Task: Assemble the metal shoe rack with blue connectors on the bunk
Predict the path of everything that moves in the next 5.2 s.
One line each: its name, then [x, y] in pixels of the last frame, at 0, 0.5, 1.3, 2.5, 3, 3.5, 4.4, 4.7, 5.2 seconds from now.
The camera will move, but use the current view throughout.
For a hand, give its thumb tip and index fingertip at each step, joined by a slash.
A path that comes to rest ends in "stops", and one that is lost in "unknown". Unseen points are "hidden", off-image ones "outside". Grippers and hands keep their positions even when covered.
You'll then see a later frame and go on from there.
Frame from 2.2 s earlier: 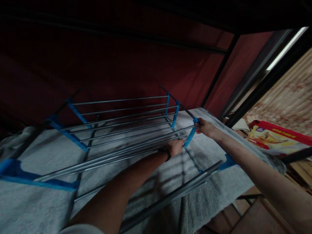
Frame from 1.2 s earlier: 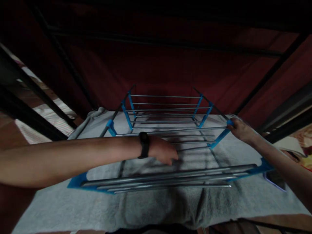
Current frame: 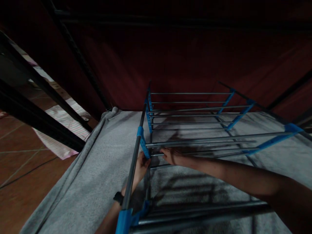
metal shoe rack with blue connectors: [200, 146] [200, 146] [198, 149] [198, 148] [199, 148] [198, 148] [198, 146] [199, 149] [203, 152]
left hand: [151, 159]/[150, 152] [152, 155]/[152, 154] [154, 154]/[152, 153] [155, 155]/[152, 154] [153, 154]/[153, 151] [153, 154]/[153, 152] [153, 155]/[154, 151] [145, 153]/[144, 148] [142, 128]/[147, 133]
right hand: [164, 156]/[160, 155] [161, 155]/[160, 156] [157, 157]/[154, 154] [154, 157]/[152, 155] [154, 153]/[151, 153] [154, 156]/[152, 155] [154, 157]/[152, 155] [161, 168]/[151, 170] [164, 140]/[160, 141]

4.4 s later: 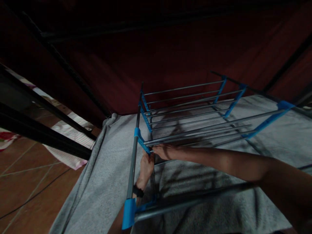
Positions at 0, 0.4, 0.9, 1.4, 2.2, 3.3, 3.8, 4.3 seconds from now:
metal shoe rack with blue connectors: [195, 138] [194, 140] [197, 142] [199, 142] [198, 141] [199, 141] [199, 141] [202, 140]
left hand: [154, 152]/[154, 149] [145, 151]/[144, 147] [136, 129]/[143, 133] [140, 128]/[144, 134] unknown
right hand: [155, 154]/[153, 153] [160, 163]/[151, 166] [160, 137]/[157, 138] [160, 136]/[156, 138] [158, 137]/[156, 137] stops

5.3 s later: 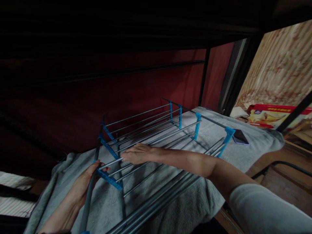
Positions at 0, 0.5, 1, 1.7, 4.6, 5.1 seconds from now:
metal shoe rack with blue connectors: [156, 153] [160, 150] [161, 143] [163, 141] hidden [165, 143]
right hand: [123, 162]/[125, 160] [176, 121]/[172, 118] [198, 118]/[197, 119] [196, 116]/[195, 119] unknown

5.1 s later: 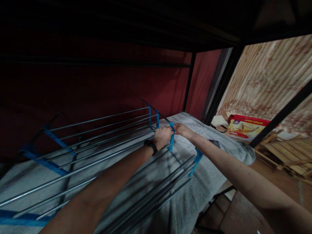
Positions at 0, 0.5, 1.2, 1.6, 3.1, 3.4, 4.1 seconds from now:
left hand: [172, 132]/[169, 131] [167, 134]/[166, 133] [168, 133]/[166, 133] [168, 134]/[166, 134] [163, 135]/[164, 134] [164, 136]/[167, 133] [154, 153]/[154, 151]

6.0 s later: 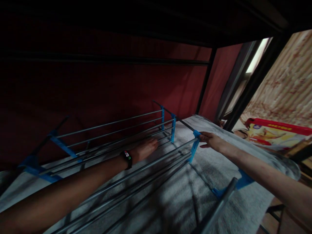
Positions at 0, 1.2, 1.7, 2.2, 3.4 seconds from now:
metal shoe rack with blue connectors: [139, 166] [145, 162] stops
left hand: [154, 147]/[159, 145] [173, 130]/[173, 131] stops

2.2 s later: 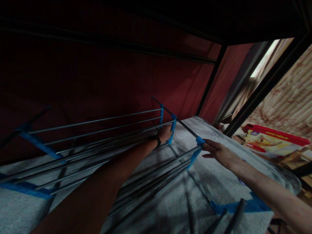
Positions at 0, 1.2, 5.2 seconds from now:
metal shoe rack with blue connectors: [139, 169] [139, 170] [98, 212]
left hand: [172, 133]/[172, 132] [171, 132]/[171, 134] outside
right hand: [200, 143]/[195, 142] [200, 142]/[195, 142] [5, 194]/[0, 190]

